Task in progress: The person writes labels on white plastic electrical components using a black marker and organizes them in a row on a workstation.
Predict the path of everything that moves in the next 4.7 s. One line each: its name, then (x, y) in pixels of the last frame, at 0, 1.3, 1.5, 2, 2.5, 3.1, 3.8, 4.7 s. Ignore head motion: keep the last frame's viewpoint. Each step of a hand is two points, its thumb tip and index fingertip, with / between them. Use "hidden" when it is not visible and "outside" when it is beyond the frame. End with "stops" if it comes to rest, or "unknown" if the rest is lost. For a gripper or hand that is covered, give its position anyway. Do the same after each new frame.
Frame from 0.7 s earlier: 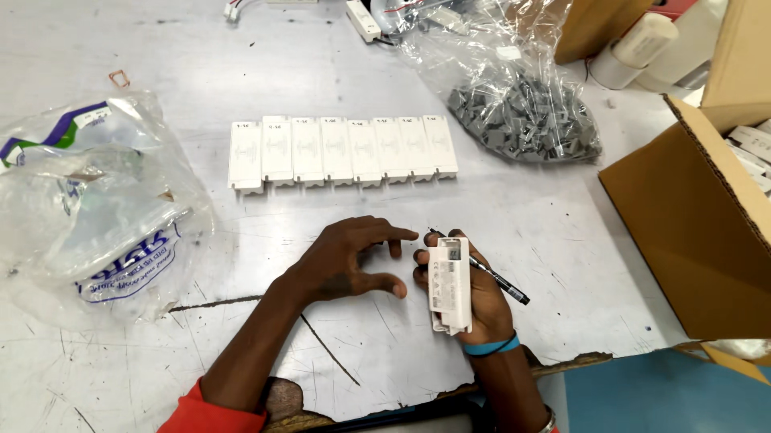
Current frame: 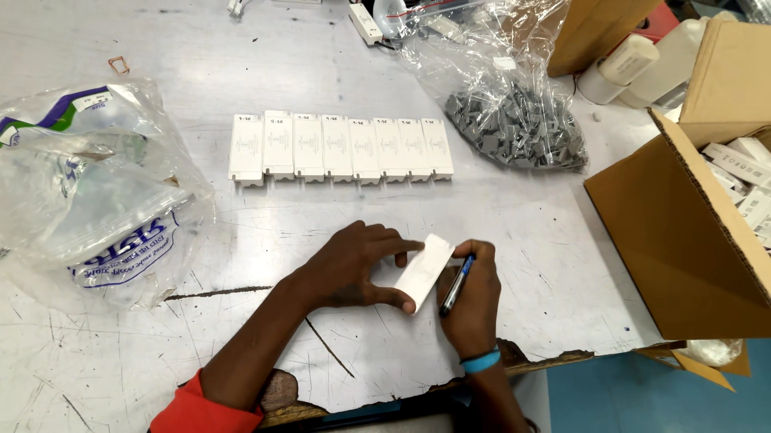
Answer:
black marker pen: (457, 285) (466, 301) (466, 300) (461, 298) (465, 298) (466, 295) (467, 294) (461, 168)
white plastic electrical component: (424, 273) (419, 304) (418, 305) (418, 306) (419, 305) (419, 304) (420, 304) (444, 143)
left hand: (410, 314)/(419, 253) (392, 316)/(408, 273) (393, 315)/(408, 272) (392, 317)/(408, 274) (392, 315)/(408, 272) (392, 316)/(408, 273) (392, 316)/(408, 273) (398, 258)/(378, 258)
right hand: (452, 270)/(461, 252) (422, 285)/(419, 293) (420, 283)/(417, 294) (418, 282)/(416, 294) (421, 280)/(420, 291) (423, 277)/(420, 289) (426, 275)/(424, 289) (431, 156)/(461, 148)

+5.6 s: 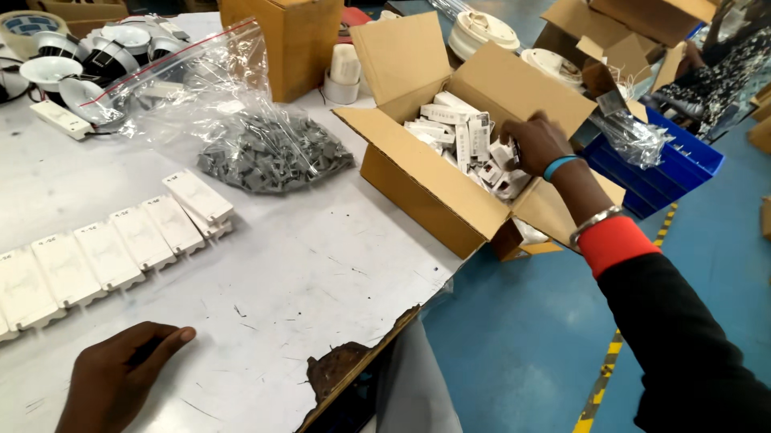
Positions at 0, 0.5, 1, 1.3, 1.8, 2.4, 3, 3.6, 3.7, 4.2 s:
black marker pen: (514, 150) (534, 153) (465, 206) (410, 249) (283, 348) (268, 336) stops
white plastic electrical component: hidden (512, 177) (294, 315) (231, 373) stops
left hand: (190, 337)/(179, 339) (176, 338)/(166, 342) (208, 376)/(198, 325) (235, 403)/(225, 339) (222, 409)/(216, 352) (215, 408)/(218, 352) stops
right hand: (506, 169)/(509, 145) (521, 176)/(522, 151) (332, 341)/(329, 325) (266, 395)/(261, 388) (233, 359)/(219, 361) (223, 354)/(225, 364) (220, 353)/(226, 364) (219, 350)/(223, 361) stops

